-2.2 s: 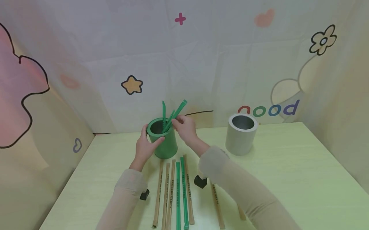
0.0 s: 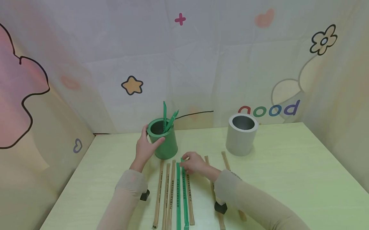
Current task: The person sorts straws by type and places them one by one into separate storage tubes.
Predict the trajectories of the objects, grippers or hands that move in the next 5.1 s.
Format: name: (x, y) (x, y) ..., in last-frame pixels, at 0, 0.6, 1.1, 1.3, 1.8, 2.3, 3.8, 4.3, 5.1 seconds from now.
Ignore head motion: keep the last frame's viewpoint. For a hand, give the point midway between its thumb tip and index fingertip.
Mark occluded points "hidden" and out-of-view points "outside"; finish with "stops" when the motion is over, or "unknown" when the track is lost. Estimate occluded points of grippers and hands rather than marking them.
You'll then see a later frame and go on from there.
green wrapped straw: (184, 192) (184, 192) (184, 192) (184, 192) (183, 192) (186, 193) (183, 153) (185, 124) (183, 113)
brown paper-wrapped straw: (189, 190) (193, 194) (199, 195) stops
right hand: (183, 158) (185, 165) (186, 166) (183, 167) (182, 168) (184, 168) (188, 138) (192, 115) (190, 108)

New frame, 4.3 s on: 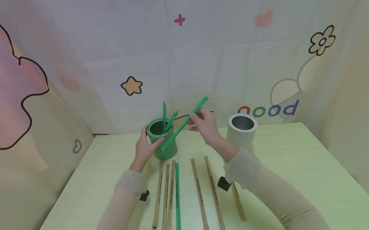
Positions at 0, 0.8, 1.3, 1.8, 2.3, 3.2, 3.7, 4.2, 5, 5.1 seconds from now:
green wrapped straw: (184, 124) (183, 114) (175, 118) (171, 122) stops
right hand: (192, 115) (189, 109) (181, 114) (174, 125) (175, 131) (177, 151) (177, 162) (177, 170) (178, 171) (178, 172)

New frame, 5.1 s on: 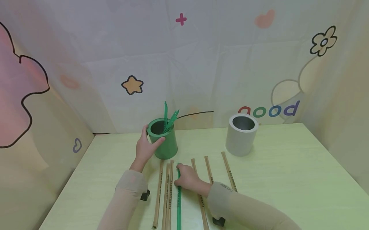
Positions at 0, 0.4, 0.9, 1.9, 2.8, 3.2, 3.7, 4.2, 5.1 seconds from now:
green wrapped straw: (179, 197) (185, 198) (187, 198) (187, 164) (187, 107) (184, 108) (181, 111) (176, 118) (171, 123)
right hand: (179, 172) (182, 170) (183, 169) (185, 142) (195, 97) (191, 101) (189, 104) (183, 114) (177, 129)

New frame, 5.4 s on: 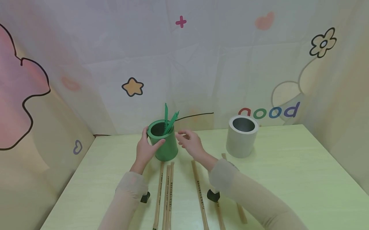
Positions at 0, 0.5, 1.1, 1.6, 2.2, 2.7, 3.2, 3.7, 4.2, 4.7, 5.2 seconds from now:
left hand: (161, 131) (158, 133) (156, 138) (148, 141) (146, 149) (149, 152) (156, 156) (164, 162) (166, 166) stops
right hand: (179, 133) (189, 136) (209, 132) (238, 124) (250, 126) stops

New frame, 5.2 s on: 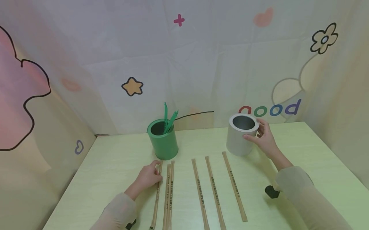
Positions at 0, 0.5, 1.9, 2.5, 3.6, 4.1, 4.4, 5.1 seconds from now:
brown paper-wrapped straw: (157, 194) (154, 195) (182, 149) (191, 117) (220, 107) (230, 112) (232, 117) (236, 123)
left hand: (165, 166) (162, 165) (182, 132) (186, 108) (214, 102) (225, 108) (229, 111) (231, 119)

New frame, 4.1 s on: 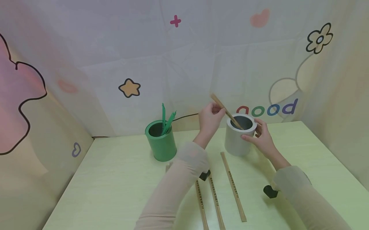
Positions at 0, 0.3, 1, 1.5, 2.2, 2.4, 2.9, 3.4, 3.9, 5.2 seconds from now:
brown paper-wrapped straw: (227, 112) (230, 117) (234, 123) (231, 121) stops
left hand: (223, 109) (226, 111) (229, 120) (222, 124) (204, 132) (197, 135) (183, 143) (173, 153) (169, 163) (170, 170)

